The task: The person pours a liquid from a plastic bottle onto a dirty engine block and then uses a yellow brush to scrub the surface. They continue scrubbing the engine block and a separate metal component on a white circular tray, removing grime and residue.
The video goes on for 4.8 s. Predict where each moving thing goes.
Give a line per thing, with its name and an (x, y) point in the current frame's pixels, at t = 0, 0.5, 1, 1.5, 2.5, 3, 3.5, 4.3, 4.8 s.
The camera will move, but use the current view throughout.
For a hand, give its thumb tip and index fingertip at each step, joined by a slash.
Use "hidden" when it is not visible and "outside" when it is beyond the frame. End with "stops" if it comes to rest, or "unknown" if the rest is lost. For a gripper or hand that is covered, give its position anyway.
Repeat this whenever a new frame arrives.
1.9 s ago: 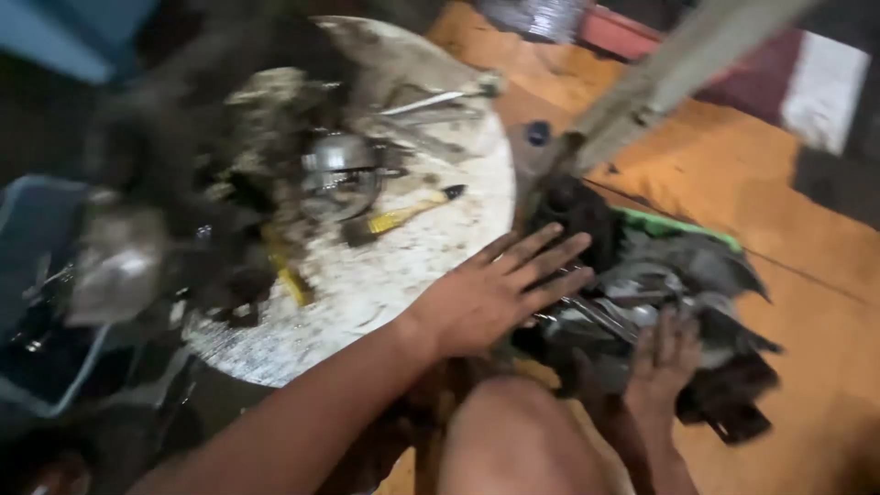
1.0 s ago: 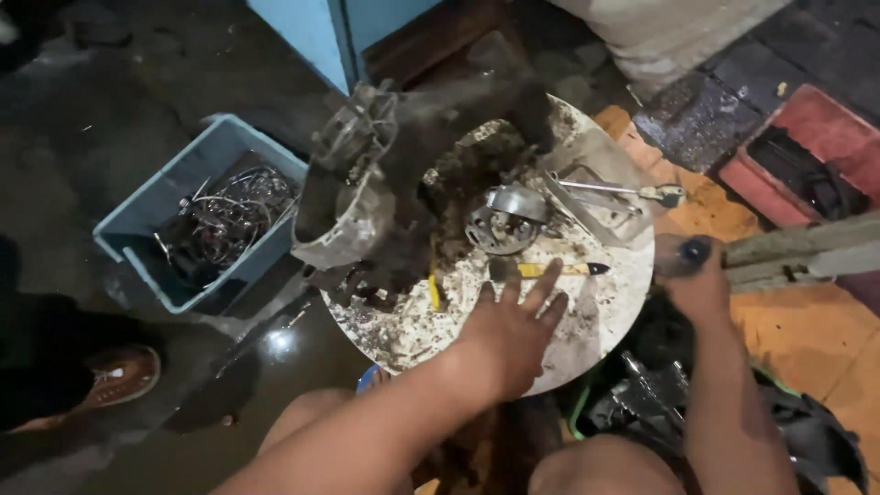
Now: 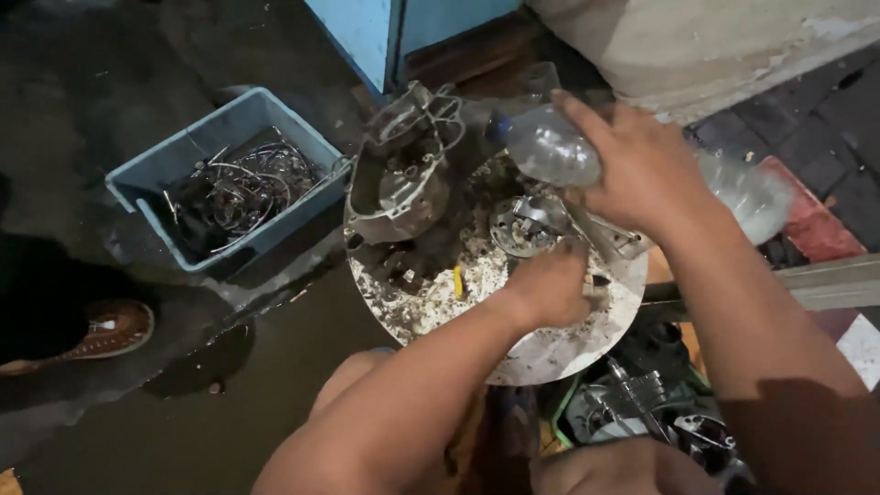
clear plastic bottle with blue cap: (646, 168) (666, 72) (663, 67) (712, 81) (675, 124) (663, 182) (673, 214) (730, 140) (714, 207)
left hand: (607, 303)/(585, 260) (531, 316)/(535, 307) (519, 309)/(525, 307) (521, 305)/(527, 300) (525, 283)/(522, 286) (547, 288)/(550, 292) (561, 311)/(562, 305) (550, 318)/(538, 260) (609, 307)/(658, 232)
right hand: (554, 200)/(556, 96) (555, 107)/(511, 84) (555, 93)/(510, 75) (621, 113)/(584, 69) (578, 162)/(533, 103) (547, 211)/(488, 152) (543, 231)/(494, 185) (607, 143)/(585, 81) (688, 178)/(772, 126)

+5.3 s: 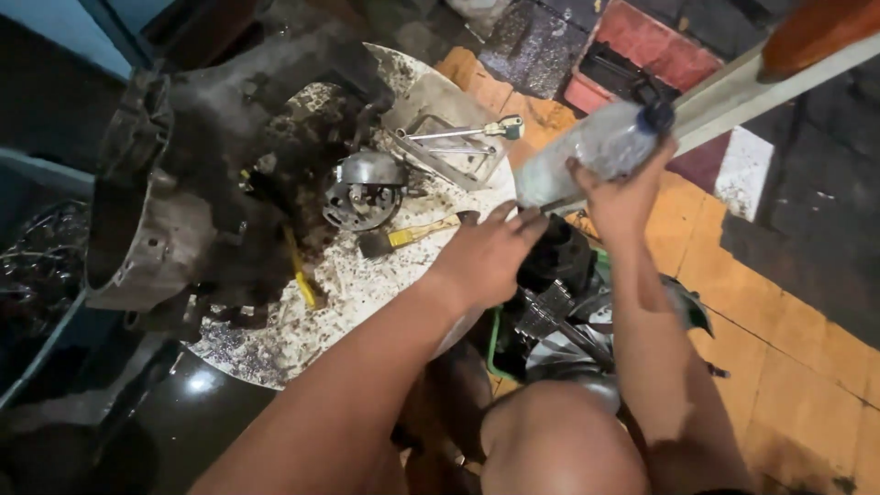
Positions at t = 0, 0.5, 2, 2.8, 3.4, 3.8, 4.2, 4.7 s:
clear plastic bottle with blue cap: (598, 151) (559, 175) stops
long yellow scrub brush: (297, 268) (297, 268) hidden (279, 140) (280, 129) (279, 90) (293, 125) (294, 193)
left hand: (504, 267)/(544, 221) (495, 268)/(512, 250) (306, 226)/(307, 196) (215, 218)/(211, 194) (217, 222)/(215, 213) (222, 225)/(215, 213) (225, 230)/(213, 210) (214, 222)/(211, 209)
right hand: (567, 165)/(661, 122) (550, 222)/(578, 190) (368, 269)/(368, 254) (330, 196)/(309, 158) (291, 221)/(294, 156) (326, 176)/(315, 122) (320, 225)/(316, 148) (342, 246)/(330, 230)

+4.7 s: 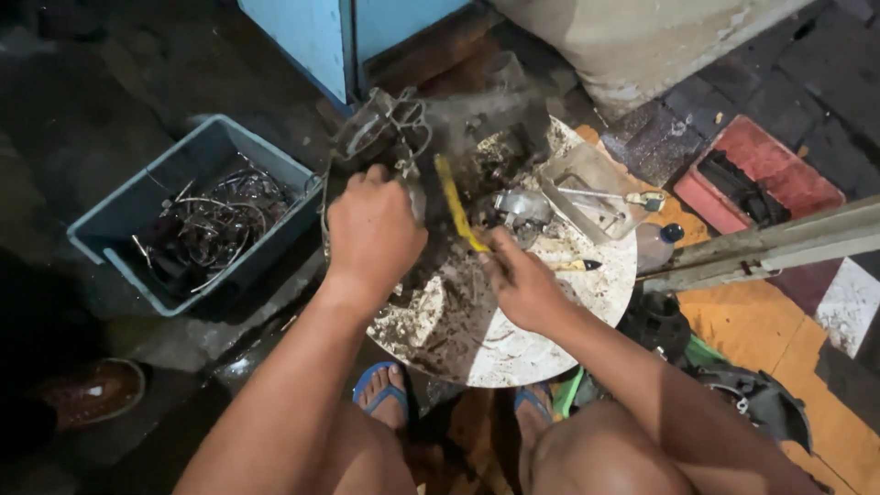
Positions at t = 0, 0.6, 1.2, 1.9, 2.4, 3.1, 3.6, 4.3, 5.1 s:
long yellow scrub brush: (458, 213) (465, 230) (442, 179) (444, 180) (432, 235) (445, 241) (432, 199) (449, 179) (472, 163)
left hand: (393, 223)/(393, 212) (396, 224)/(394, 207) (400, 222)/(393, 202) (404, 223)/(388, 196) (401, 213)/(393, 199) (396, 217)/(393, 192) (400, 220)/(386, 200) (403, 221)/(388, 204) (407, 232)/(392, 211)
right hand: (485, 264)/(474, 249) (482, 270)/(473, 260) (425, 210)/(436, 200) (431, 217)/(431, 211) (432, 284)/(431, 270) (453, 286)/(452, 269) (437, 265)/(436, 240) (461, 225)/(462, 202) (467, 205)/(468, 191)

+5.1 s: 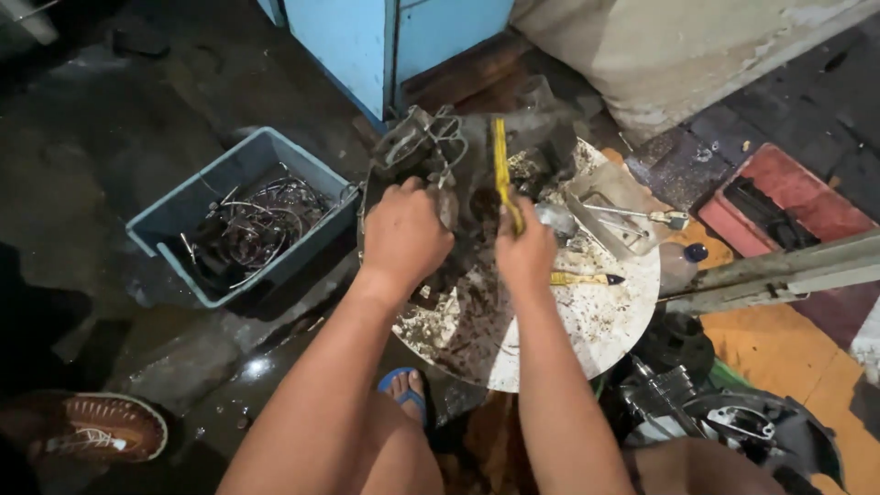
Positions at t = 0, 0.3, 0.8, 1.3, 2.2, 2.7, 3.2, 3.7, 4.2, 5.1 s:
long yellow scrub brush: (503, 176) (489, 182) (490, 204) (481, 230) (482, 238) (472, 265) (468, 264) (474, 247) (492, 247) (480, 216)
left hand: (439, 238)/(426, 218) (440, 236)/(429, 214) (437, 224)/(432, 211) (435, 230)/(430, 207) (435, 233)/(429, 214) (433, 229)/(426, 209) (435, 218)/(422, 211) (438, 219)/(424, 209) (435, 227)/(424, 211) (432, 218)/(425, 217)
right hand: (496, 215)/(497, 202) (489, 222)/(487, 212) (482, 245)/(488, 241) (499, 271)/(496, 261) (463, 286)/(471, 262) (463, 311)/(465, 300) (482, 307)/(477, 298) (475, 273)/(469, 255) (506, 283)/(503, 269) (498, 271)/(484, 240)

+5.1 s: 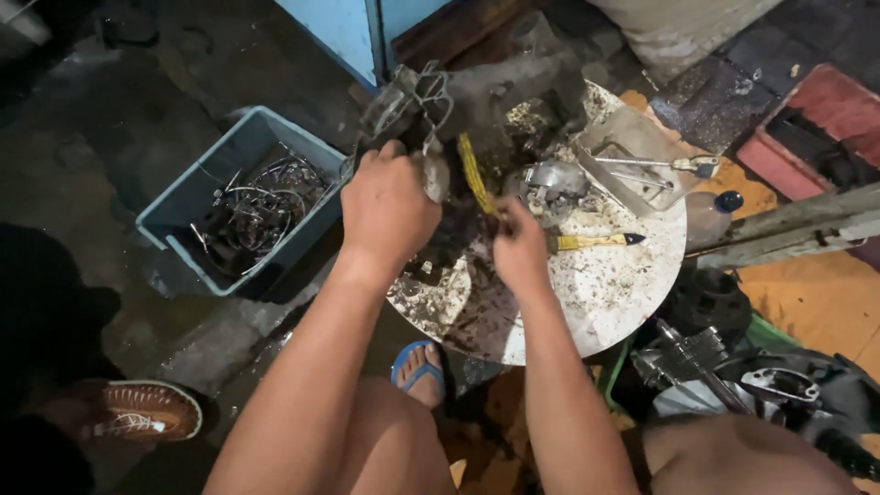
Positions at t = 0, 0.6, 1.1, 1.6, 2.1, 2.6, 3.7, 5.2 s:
long yellow scrub brush: (476, 182) (457, 191) (447, 172) (478, 132) (496, 110) (454, 78) (579, 94) (564, 80)
left hand: (419, 189)/(412, 188) (427, 182)/(414, 185) (424, 192)/(413, 185) (417, 199)/(416, 183) (418, 199)/(414, 182) (425, 189)/(417, 184) (416, 209)/(419, 173) (428, 213)/(422, 177)
right hand: (499, 240)/(482, 207) (448, 243)/(447, 238) (454, 225)/(450, 218) (478, 179)/(475, 170) (501, 158)/(512, 134) (496, 128)/(487, 105) (577, 161)/(588, 117) (549, 148)/(562, 117)

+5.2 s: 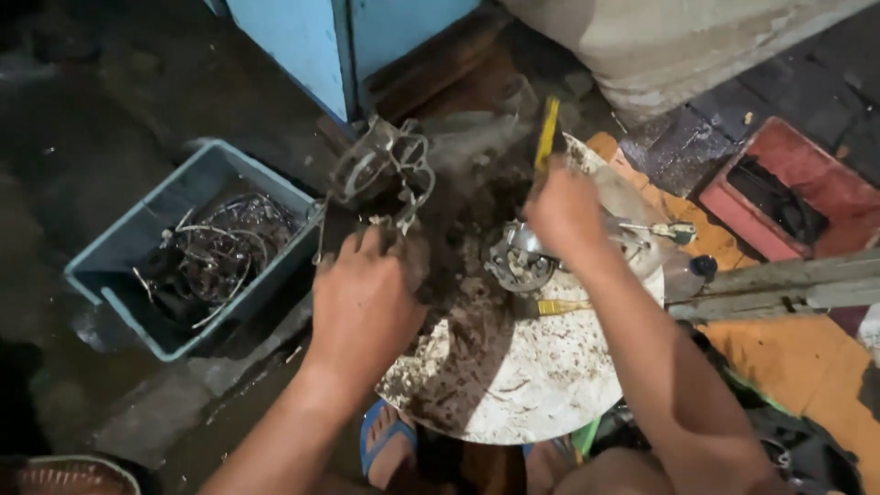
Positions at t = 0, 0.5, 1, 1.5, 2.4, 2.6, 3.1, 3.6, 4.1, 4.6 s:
long yellow scrub brush: (546, 142) (551, 130) (552, 131) (554, 142) (530, 165) (536, 173) (535, 173) (532, 169) (541, 171) (549, 158)
left hand: (405, 291)/(399, 251) (410, 284)/(398, 262) (407, 285)/(397, 263) (392, 291)/(392, 263) (401, 301)/(395, 267) (398, 301)/(392, 263) (399, 300)/(400, 265) (404, 271)/(400, 258) (395, 275)/(397, 261) (399, 283)/(393, 259)
right hand: (530, 208)/(543, 177) (534, 178)/(548, 156) (540, 181)/(546, 167) (529, 192)/(550, 171) (509, 224)/(521, 217) (508, 237)/(523, 230) (510, 237)/(528, 227) (506, 235)/(530, 213) (514, 238)/(522, 234) (518, 214)/(528, 210)

